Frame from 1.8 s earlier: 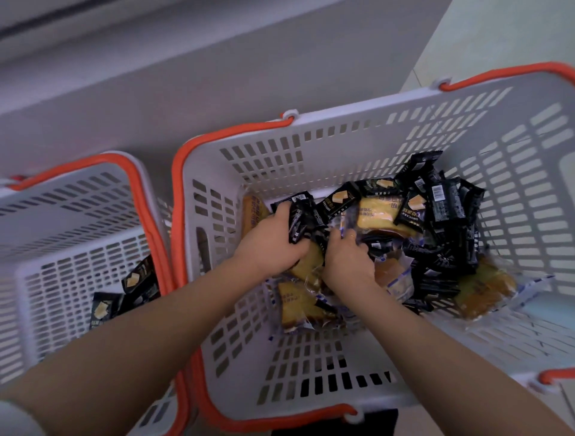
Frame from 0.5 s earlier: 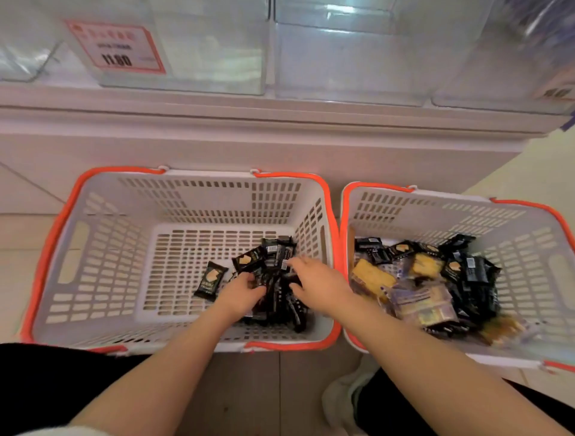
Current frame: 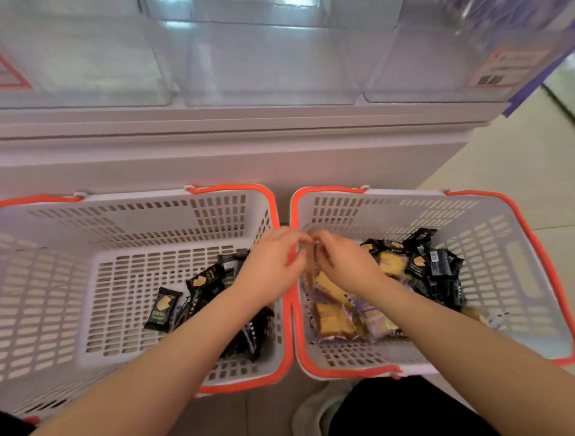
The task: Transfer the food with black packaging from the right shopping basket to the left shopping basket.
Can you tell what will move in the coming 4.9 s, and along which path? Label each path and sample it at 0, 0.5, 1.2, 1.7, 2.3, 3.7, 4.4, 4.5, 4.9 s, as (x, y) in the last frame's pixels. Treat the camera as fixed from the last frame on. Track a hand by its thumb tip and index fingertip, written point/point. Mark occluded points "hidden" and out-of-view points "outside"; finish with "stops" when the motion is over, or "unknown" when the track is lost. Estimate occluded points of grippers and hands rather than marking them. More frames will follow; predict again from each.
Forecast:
yellow cake packet with barcode label: (379, 321) (379, 321) (379, 321) (379, 321) (379, 321) (388, 304) (366, 288) (356, 280) (356, 265)
bunch of black snack packets: hidden (347, 248) (351, 263) (361, 271) (350, 235) hidden hidden hidden hidden
bunch of black snack packets: (392, 246) (392, 246) (391, 241) (387, 254) (388, 232) hidden hidden hidden hidden
left hand: (302, 246)/(311, 237) (341, 258)/(337, 250) (339, 264)/(343, 252) (352, 273)/(361, 258) (353, 235)/(356, 224) (361, 300)/(366, 287) (355, 287)/(354, 256) (344, 278)/(342, 254) (387, 288)/(393, 276)
right hand: (315, 250)/(310, 240) (372, 258)/(363, 239) (391, 249)/(396, 234) (392, 260)/(393, 249) (375, 233)/(379, 228) (411, 284)/(411, 277) (409, 312)/(405, 273) (410, 321)/(401, 278) (415, 316)/(404, 292)

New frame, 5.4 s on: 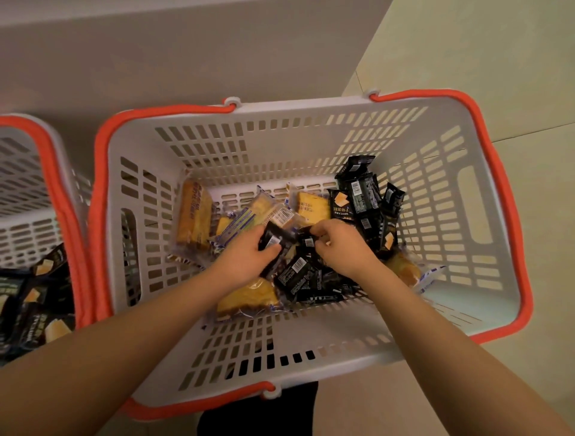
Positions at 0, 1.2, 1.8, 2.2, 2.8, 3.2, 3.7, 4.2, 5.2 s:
bunch of black snack packets: (277, 247) (242, 232) outside (34, 320) hidden hidden hidden hidden hidden
bunch of black snack packets: (312, 245) (295, 256) outside outside hidden hidden hidden hidden hidden
bunch of black snack packets: hidden hidden hidden hidden (292, 333) (336, 290) (344, 286) (319, 288) (258, 250)
bunch of black snack packets: hidden hidden hidden hidden (346, 286) (361, 258) (359, 260) (349, 272) (331, 224)
left hand: (281, 241)/(282, 236) (252, 230)/(240, 215) outside (3, 355)/(3, 324) (237, 294)/(249, 280) (324, 295)/(321, 281) (324, 288)/(331, 275) (312, 299)/(305, 283) (265, 267)/(262, 247)
right hand: (315, 241)/(307, 228) (291, 269)/(297, 241) outside (0, 324)/(23, 276) (353, 267)/(354, 255) (365, 263)/(366, 237) (355, 258)/(355, 235) (338, 290)/(341, 249) (317, 241)/(328, 210)

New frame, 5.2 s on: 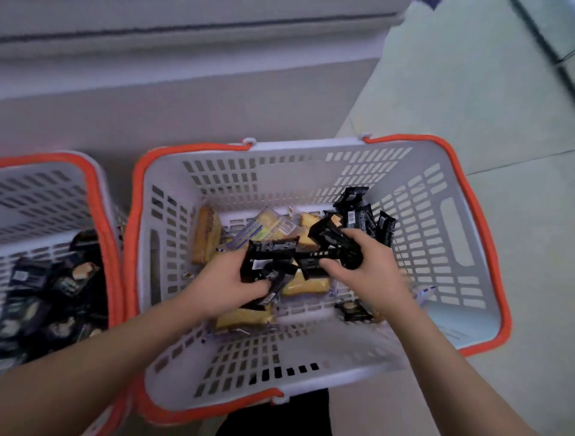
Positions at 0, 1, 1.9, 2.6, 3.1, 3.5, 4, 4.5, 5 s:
bunch of black snack packets: (268, 267) outside hidden hidden hidden hidden hidden hidden hidden
bunch of black snack packets: (331, 245) (22, 343) hidden hidden hidden hidden hidden hidden hidden
bunch of black snack packets: hidden hidden hidden hidden (325, 230) (339, 232) (351, 228) (283, 272) outside
bunch of black snack packets: hidden hidden (360, 228) (360, 228) (357, 224) (365, 234) (358, 255) (365, 269) (56, 327)
left hand: (273, 283)/(270, 265) outside (259, 298)/(269, 286) (300, 294)/(302, 292) (325, 224)/(323, 222) (343, 216)/(325, 216) (361, 232)/(340, 212) (294, 245)/(293, 235) (13, 305)/outside
right hand: (319, 259)/(328, 232) outside/(45, 302) (350, 283)/(357, 279) (336, 300)/(336, 295) (353, 217)/(354, 220) (369, 249)/(372, 230) (357, 260)/(356, 245) (350, 257)/(358, 254) (5, 333)/(39, 294)

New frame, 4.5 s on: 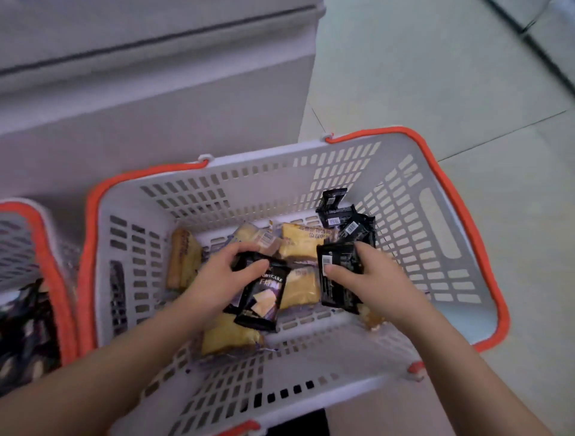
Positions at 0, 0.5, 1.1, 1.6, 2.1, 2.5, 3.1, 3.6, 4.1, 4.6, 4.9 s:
bunch of black snack packets: (259, 289) outside (8, 402) hidden hidden hidden hidden hidden hidden hidden hidden
bunch of black snack packets: (340, 274) outside outside hidden hidden hidden hidden hidden hidden hidden hidden
bunch of black snack packets: (334, 209) (334, 209) (334, 209) (334, 209) (334, 209) (334, 209) (344, 211) (344, 221) (344, 238) (286, 242) (95, 306)
bunch of black snack packets: (361, 229) (361, 229) (361, 229) (361, 229) (361, 229) (357, 239) (354, 235) (350, 261) (358, 263) (336, 269) (206, 319)
left hand: (265, 260)/(263, 249) outside (36, 424)/(46, 383) (151, 345)/(179, 319) (281, 285)/(288, 283) (314, 253)/(319, 244) (331, 223)/(333, 199) (332, 221)/(347, 207) (328, 231)/(338, 216) (300, 246)/(296, 233) (141, 295)/(134, 270)
right hand: (321, 264)/(329, 260) outside outside/(19, 408) (237, 309)/(245, 298) (349, 272)/(329, 247) (356, 265)/(347, 259) (344, 230)/(367, 236) (342, 243)/(359, 248) (349, 248)/(354, 247) (324, 247)/(325, 244) (177, 288)/(179, 278)

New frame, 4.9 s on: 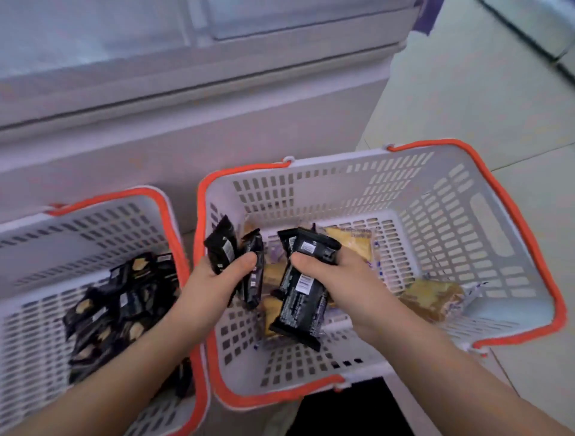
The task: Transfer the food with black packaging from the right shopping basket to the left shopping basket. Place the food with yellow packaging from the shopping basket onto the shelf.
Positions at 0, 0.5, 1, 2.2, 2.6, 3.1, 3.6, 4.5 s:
white shopping basket with orange handles: (94, 310) (94, 310) (94, 310) (94, 310) (94, 310) (31, 329) (1, 348) outside
yellow cake packet with barcode label: (301, 244) (301, 244) (301, 244) (351, 220) (322, 251) stops
bunch of black snack packets: (236, 259) (107, 319) hidden hidden hidden hidden hidden hidden
bunch of black snack packets: (304, 283) (124, 335) hidden hidden hidden hidden hidden hidden
left hand: (265, 255)/(263, 235) (134, 323)/(125, 317) (217, 291)/(229, 256) (289, 266)/(284, 244) (281, 255)/(284, 247) outside/(150, 400) outside outside
right hand: (289, 253)/(290, 246) (132, 309)/(155, 321) (255, 276)/(260, 273) (368, 230)/(366, 216) (318, 292)/(310, 283) (158, 349)/(165, 335) (70, 397)/(103, 401) outside

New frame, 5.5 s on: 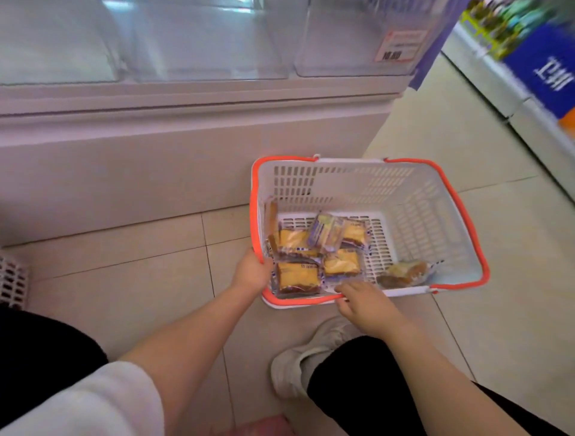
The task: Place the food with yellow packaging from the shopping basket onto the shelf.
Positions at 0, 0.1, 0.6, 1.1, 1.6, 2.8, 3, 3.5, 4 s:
white shopping basket with orange handles: (359, 229) (360, 231) (253, 243) (220, 250) (209, 251) stops
clear plastic shelf bin: (202, 40) (202, 40) (202, 40) (202, 40) (202, 40) (221, 1) (222, 16) (230, 43) (230, 43)
yellow cake in clear wrapper: (406, 273) (406, 273) (406, 273) (406, 273) (406, 273) (406, 273) (406, 273) (406, 273) (300, 287)
left hand: (269, 259)/(266, 252) (262, 257)/(259, 251) (126, 305)/(126, 299) (83, 323)/(77, 312) (90, 140)/(100, 110) (163, 23)/(165, 18) (159, 54)/(161, 33) (218, 221)/(222, 219) (224, 251)/(232, 251)
right hand: (334, 296)/(331, 282) (335, 302)/(338, 284) (238, 326)/(242, 312) (197, 335)/(202, 323) (200, 156)/(198, 149) (249, 38)/(260, 45) (266, 58)/(267, 57) (292, 260)/(285, 256) (292, 276)/(289, 270)

